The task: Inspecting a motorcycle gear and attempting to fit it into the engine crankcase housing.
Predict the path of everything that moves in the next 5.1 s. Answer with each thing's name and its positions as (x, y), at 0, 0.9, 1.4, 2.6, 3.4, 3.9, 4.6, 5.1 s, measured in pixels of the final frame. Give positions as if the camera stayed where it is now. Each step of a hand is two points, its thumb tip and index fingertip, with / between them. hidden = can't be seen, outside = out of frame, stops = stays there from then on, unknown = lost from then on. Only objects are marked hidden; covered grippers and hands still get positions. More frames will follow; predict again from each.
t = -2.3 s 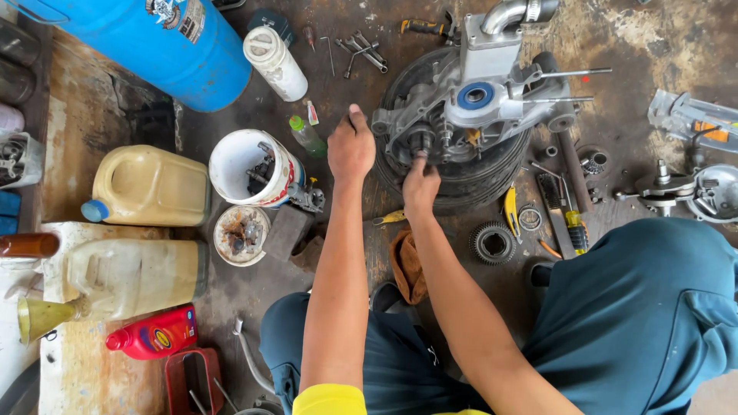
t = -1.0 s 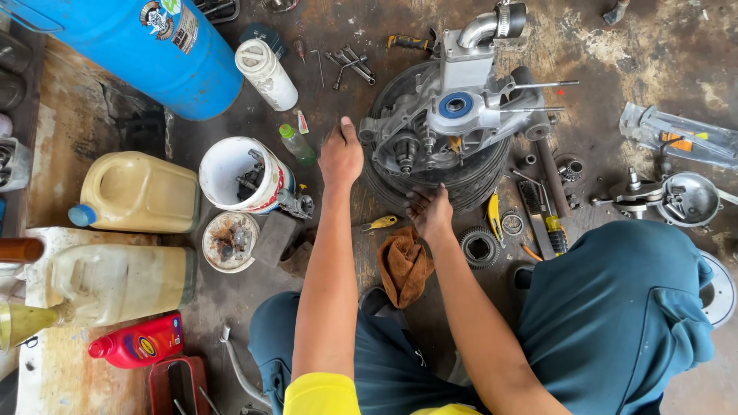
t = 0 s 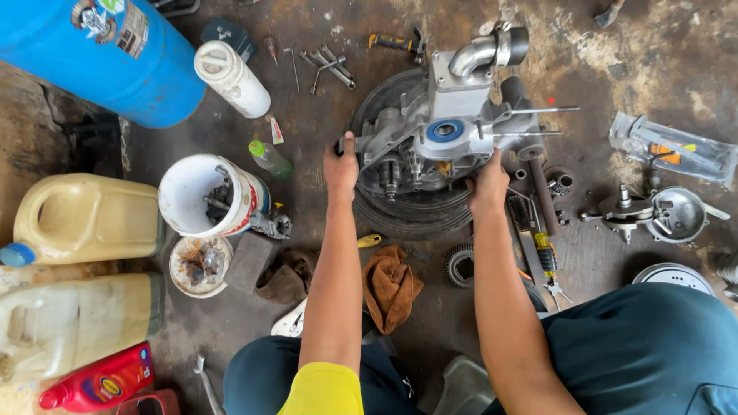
left hand: (348, 131)/(334, 143) (380, 177)/(386, 188) (387, 173)/(392, 184) (382, 164)/(386, 178) (380, 165)/(388, 178) (383, 173)/(408, 172) (398, 163)/(377, 170) (370, 166)/(388, 182)
right hand: (492, 137)/(485, 151) (392, 189)/(402, 183) (396, 192)/(407, 184) (412, 178)/(414, 178) (412, 181)/(411, 181) (420, 180)/(413, 184) stops

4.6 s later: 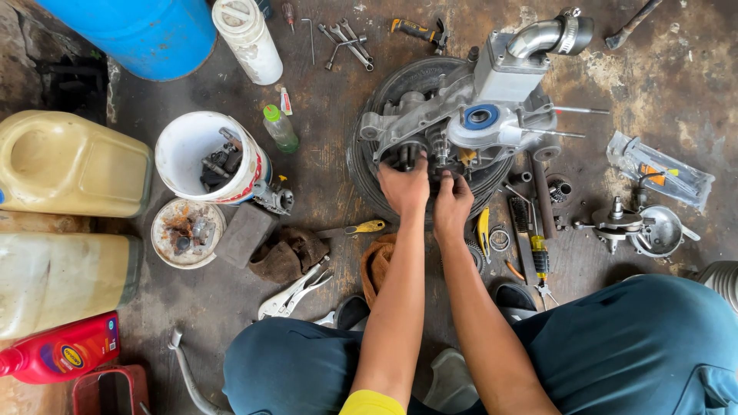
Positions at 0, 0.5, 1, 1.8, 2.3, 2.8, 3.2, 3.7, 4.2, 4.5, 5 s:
left hand: (422, 153)/(395, 158) (397, 153)/(406, 171) (418, 145)/(406, 156) (415, 138)/(399, 155) (417, 139)/(401, 156) (416, 139)/(401, 154) (413, 142)/(399, 151) (392, 156)/(402, 155) (356, 162)/(360, 166) (344, 159)/(357, 161) (336, 164)/(349, 165)
right hand: (448, 173)/(439, 175) (448, 175)/(438, 176) (432, 170)/(434, 157) (435, 157)/(451, 143) (436, 158)/(447, 149) (435, 157)/(445, 150) (444, 175)/(442, 178) (412, 166)/(418, 165) (426, 165)/(394, 162) (414, 169)/(429, 174) (423, 171)/(391, 166)

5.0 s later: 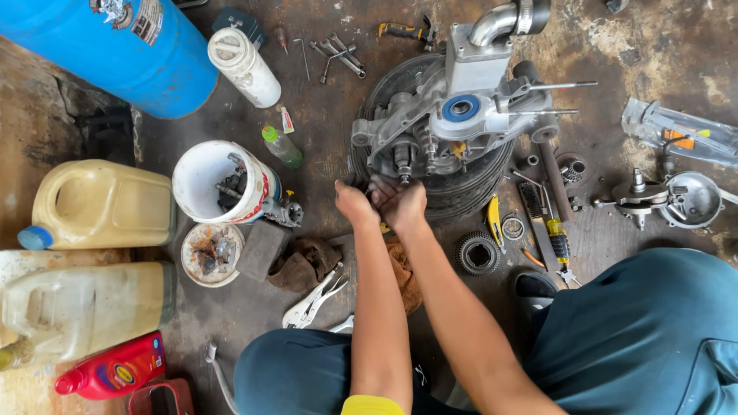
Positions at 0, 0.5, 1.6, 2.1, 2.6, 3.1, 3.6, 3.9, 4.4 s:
left hand: (337, 179)/(351, 178) (338, 175)/(353, 175) (337, 175)/(351, 180) (347, 157)/(342, 170) (351, 157)/(344, 169) (350, 161)/(345, 168) (398, 193)/(405, 199) (439, 225)/(436, 226) (449, 235)/(446, 234)
right hand: (419, 176)/(388, 174) (421, 157)/(387, 167) (414, 172)/(387, 173) (396, 166)/(415, 157) (384, 157)/(401, 165) (376, 160)/(394, 161) (457, 209)/(464, 199) (453, 273)/(471, 225) (459, 279)/(472, 233)

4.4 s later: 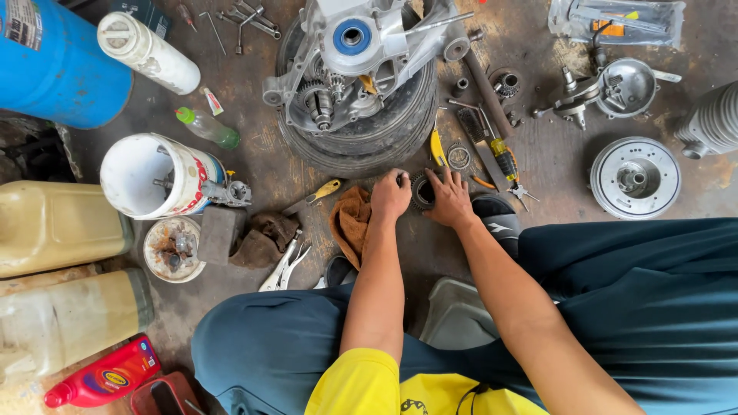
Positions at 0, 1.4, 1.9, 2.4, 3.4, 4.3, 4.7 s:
large steel gear: (428, 190) (300, 134) (320, 165) (299, 132) (295, 151) (279, 157) (263, 153)
orange rag: (349, 222) (349, 222) (349, 222) (349, 222) (349, 222) (342, 227) (334, 204)
left hand: (403, 175)/(404, 177) (303, 155)/(305, 138) (311, 167)/(303, 151) (300, 150)/(297, 141) (285, 145)/(332, 146) (273, 152)/(316, 149) (252, 144)/(302, 135)
right hand: (427, 217)/(429, 170) (335, 139)/(335, 128) (339, 116)/(334, 131) (353, 153)/(348, 139) (335, 156)/(334, 149) (339, 225)/(358, 206) (347, 188)/(336, 172)

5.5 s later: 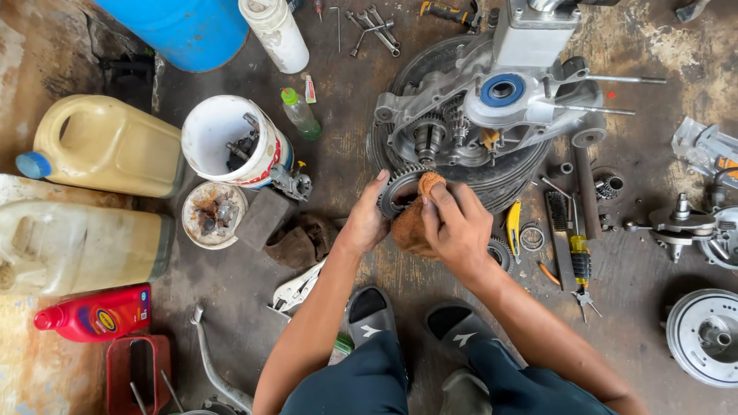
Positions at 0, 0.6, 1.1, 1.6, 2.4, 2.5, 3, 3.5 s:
large steel gear: (405, 191) (423, 188) (421, 190) (421, 197) (418, 202) (419, 203) (414, 207) (410, 205)
orange rag: (414, 222) (424, 214) (433, 220) (433, 225) (430, 223) (429, 223) (402, 255) (439, 244)
left hand: (379, 171)/(418, 179) (395, 169)/(422, 188) (399, 161)/(437, 176) (399, 177)/(434, 171) (401, 188)/(430, 166) (399, 191)/(428, 167) (398, 224)/(418, 162) (429, 242)/(410, 156)
right hand: (426, 196)/(429, 185) (399, 227)/(403, 221) (430, 226)/(431, 219) (438, 225)/(439, 218) (439, 213)/(445, 205) (435, 213)/(441, 204) (412, 255)/(411, 248) (466, 225)/(461, 211)

